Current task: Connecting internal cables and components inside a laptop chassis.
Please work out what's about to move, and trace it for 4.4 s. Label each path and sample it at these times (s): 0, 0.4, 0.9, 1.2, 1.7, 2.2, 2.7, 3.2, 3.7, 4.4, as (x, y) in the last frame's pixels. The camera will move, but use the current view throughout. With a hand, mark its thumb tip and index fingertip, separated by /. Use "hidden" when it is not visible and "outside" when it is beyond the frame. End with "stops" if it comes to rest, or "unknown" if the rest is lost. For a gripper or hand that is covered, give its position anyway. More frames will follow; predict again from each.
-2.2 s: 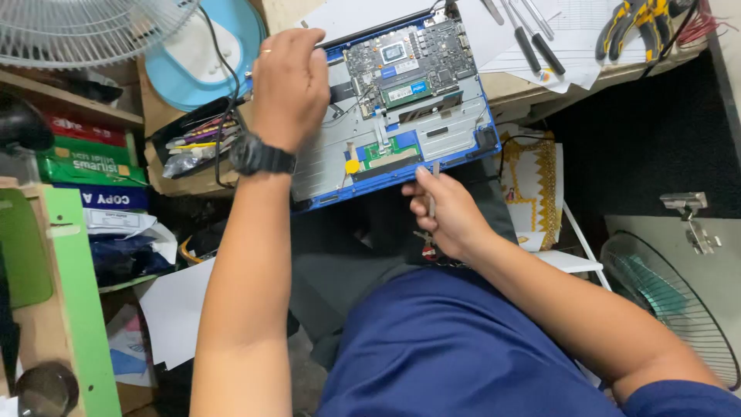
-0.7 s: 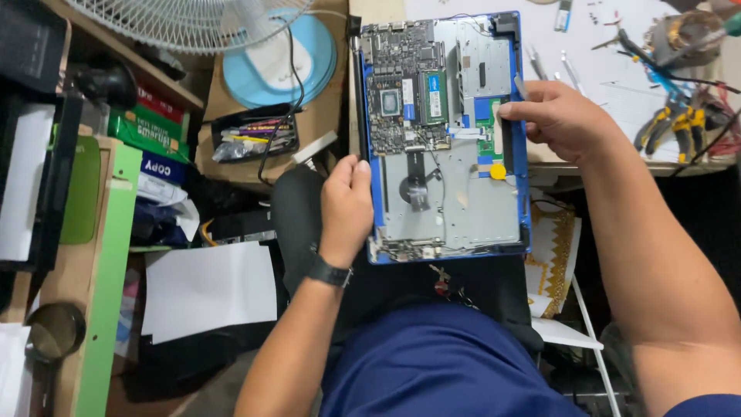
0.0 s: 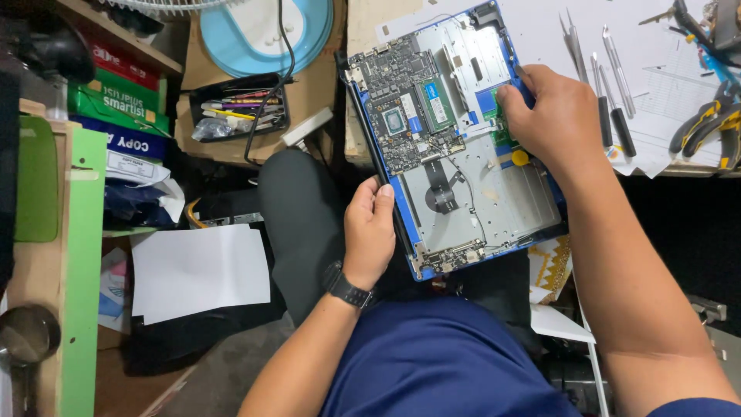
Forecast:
metal tweezers: hidden hidden (516, 89) (505, 142) (470, 158) (463, 162) (462, 161) (469, 148) stops
left hand: (389, 187)/(396, 177) (381, 188)/(391, 176) (384, 187)/(391, 179) (401, 188)/(393, 181) (401, 173)/(372, 147) (416, 146)/(414, 142) (416, 146)/(413, 144) stops
right hand: (504, 91)/(515, 82) (494, 86)/(509, 76) (525, 93)/(512, 88) (502, 145)/(497, 131) (448, 160)/(450, 149) (445, 161)/(448, 151) (444, 159)/(447, 150) (447, 154)/(463, 139) stops

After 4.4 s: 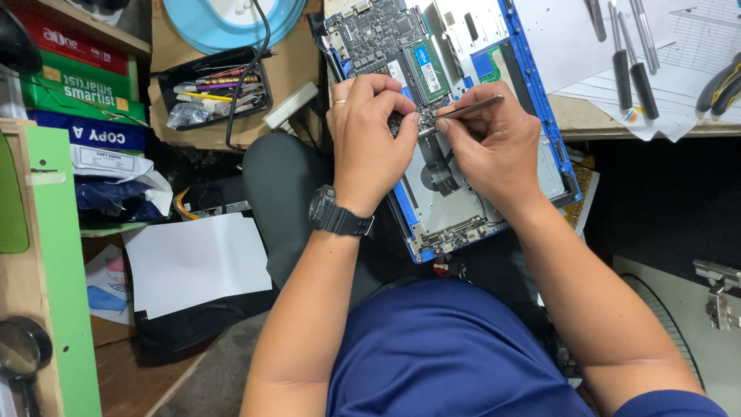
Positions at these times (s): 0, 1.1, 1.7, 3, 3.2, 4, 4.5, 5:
metal tweezers: (469, 108) (469, 109) (467, 111) (467, 113) (462, 121) (456, 128) (458, 124) (461, 120)
right hand: (442, 119)/(459, 104) (443, 120)/(460, 105) (442, 120)/(456, 106) (443, 121)/(458, 108) (441, 124)/(455, 111) (436, 126)/(448, 116) (438, 122)/(449, 113) (441, 122)/(454, 111)

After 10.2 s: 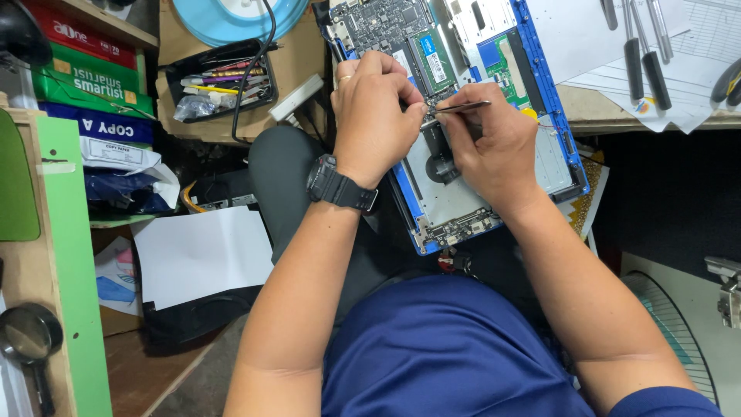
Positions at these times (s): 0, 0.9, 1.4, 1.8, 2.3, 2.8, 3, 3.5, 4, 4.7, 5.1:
metal tweezers: (463, 107) (467, 106) (483, 97) (478, 100) (471, 106) (476, 100) (474, 99) stops
right hand: (444, 111)/(459, 99) (447, 111)/(461, 100) (455, 107)/(474, 87) (455, 107)/(468, 93) (451, 108)/(463, 97) (452, 108)/(466, 96) (449, 107)/(464, 95) stops

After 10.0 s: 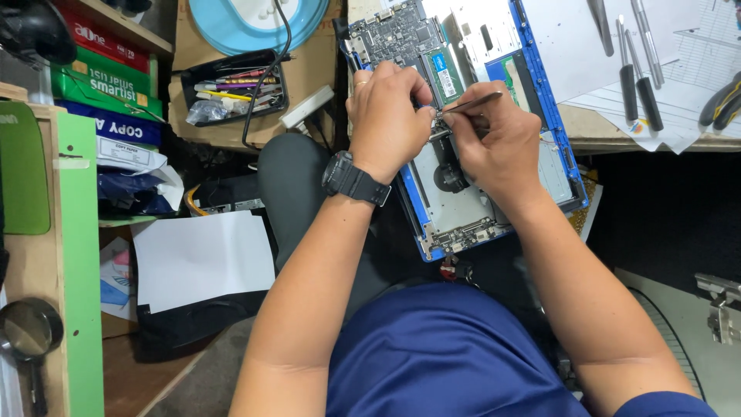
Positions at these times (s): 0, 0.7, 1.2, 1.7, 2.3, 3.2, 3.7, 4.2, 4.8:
metal tweezers: (472, 103) (572, 92) (510, 164) (498, 169) (508, 166) (578, 193) (568, 247) (622, 219) (573, 193)
left hand: (429, 113)/(422, 105) (439, 110)/(425, 106) (429, 123)/(443, 120) (429, 143)/(457, 131) (448, 149)/(459, 146) (460, 148)/(473, 139) (452, 150)/(469, 141) (470, 167)/(488, 152) (506, 232)/(519, 215)
right hand: (452, 111)/(465, 101) (538, 105)/(552, 88) (506, 171)/(496, 152) (490, 175)/(484, 154) (500, 176)/(490, 159) (575, 197)/(559, 186) (544, 234)/(556, 231) (587, 219)/(609, 208) (553, 204)/(560, 194)

